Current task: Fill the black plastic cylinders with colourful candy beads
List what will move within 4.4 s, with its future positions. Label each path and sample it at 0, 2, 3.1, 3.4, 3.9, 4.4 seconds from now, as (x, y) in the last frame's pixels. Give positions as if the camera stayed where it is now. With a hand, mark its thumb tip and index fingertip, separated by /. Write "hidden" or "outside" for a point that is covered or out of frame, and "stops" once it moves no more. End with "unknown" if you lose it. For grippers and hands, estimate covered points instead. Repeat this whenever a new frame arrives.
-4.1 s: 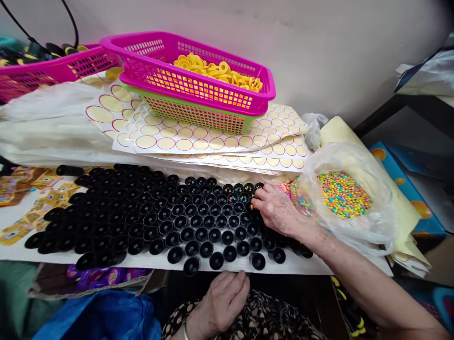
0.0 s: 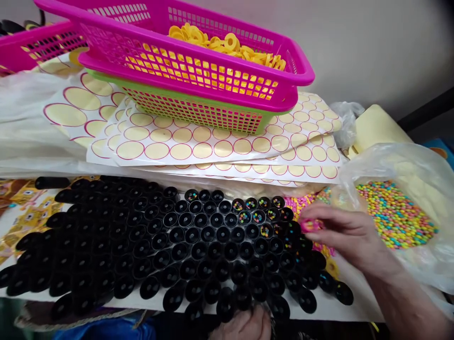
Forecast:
small pink plastic scoop: (311, 226) hidden (252, 213) (267, 220) (303, 220) (343, 220)
right hand: (313, 234)/(309, 222) (363, 210)/(354, 211) (257, 215)/(249, 218) (267, 225)/(262, 226) (275, 252)/(269, 253) (344, 228)/(336, 219)

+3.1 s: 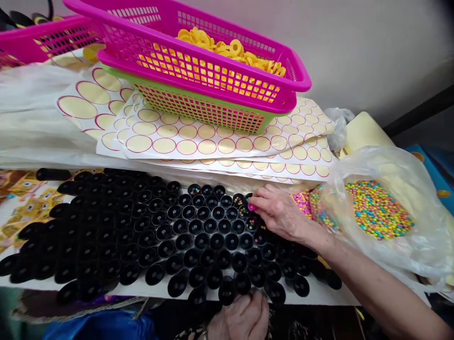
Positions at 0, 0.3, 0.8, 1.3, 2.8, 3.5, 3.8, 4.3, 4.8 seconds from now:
small pink plastic scoop: (252, 206) (266, 211) (299, 211) (334, 211) (288, 234) (372, 206) (353, 206) (372, 215) (358, 206)
left hand: (260, 317)/(265, 301) (258, 323)/(268, 299) (259, 321)/(269, 300) (255, 309)/(265, 297) (259, 304)/(268, 296) (258, 297)/(268, 296) stops
right hand: (257, 207)/(249, 210) (266, 215)/(262, 216) (272, 241)/(267, 243) (334, 218)/(328, 210) (294, 240)/(286, 239) (367, 209)/(357, 207) (352, 211)/(344, 210) (369, 220)/(366, 212) (352, 211)/(347, 208)

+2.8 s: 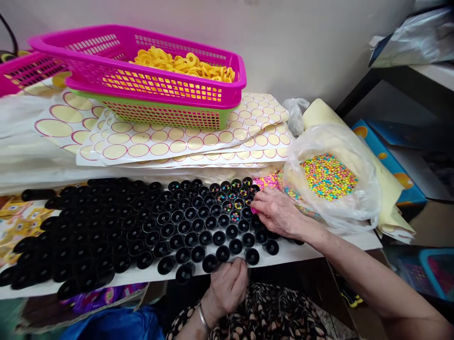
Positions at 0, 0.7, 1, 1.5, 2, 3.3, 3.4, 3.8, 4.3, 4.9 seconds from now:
small pink plastic scoop: (254, 209) (319, 174) (309, 178) (315, 180) (311, 177) (317, 176) (318, 173) (317, 176) (273, 216) (317, 219)
right hand: (258, 212)/(254, 213) (316, 177)/(310, 178) (309, 183)/(303, 183) (313, 184)/(312, 179) (308, 182)/(304, 180) (315, 180)/(307, 180) (317, 178)/(310, 179) (315, 179)/(314, 176) (275, 221)/(271, 219) (251, 229)/(248, 229)

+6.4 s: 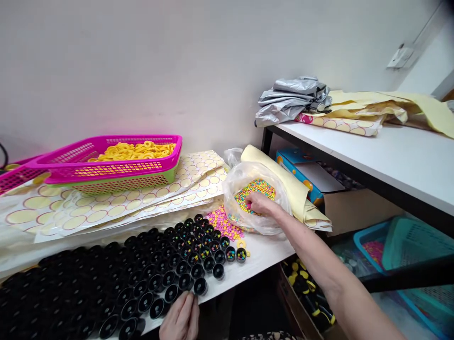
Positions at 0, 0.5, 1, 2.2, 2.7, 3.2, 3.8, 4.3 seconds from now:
small pink plastic scoop: (249, 203) (286, 200) (387, 297) (221, 254) (258, 202) (252, 204) (226, 248) hidden
right hand: (250, 208)/(248, 210) (284, 207)/(285, 198) (385, 306)/(390, 279) (226, 254)/(222, 256) (260, 204)/(257, 205) (253, 207)/(252, 207) (227, 250)/(225, 253) (225, 256)/(225, 258)

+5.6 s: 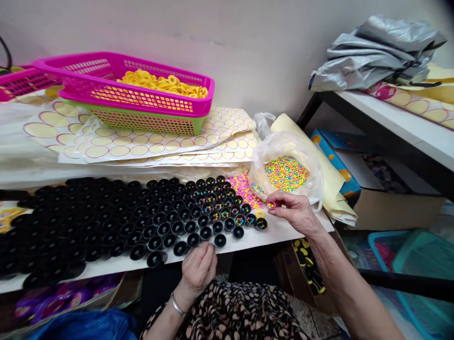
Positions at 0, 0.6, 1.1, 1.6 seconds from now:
small pink plastic scoop: (270, 204) (256, 219) (245, 231) (280, 175)
left hand: (211, 252)/(215, 246) (213, 254)/(216, 247) (215, 262)/(218, 257) (245, 265)/(250, 253)
right hand: (270, 211)/(268, 203) (247, 236)/(244, 235) (251, 234)/(246, 237) (282, 175)/(279, 177)

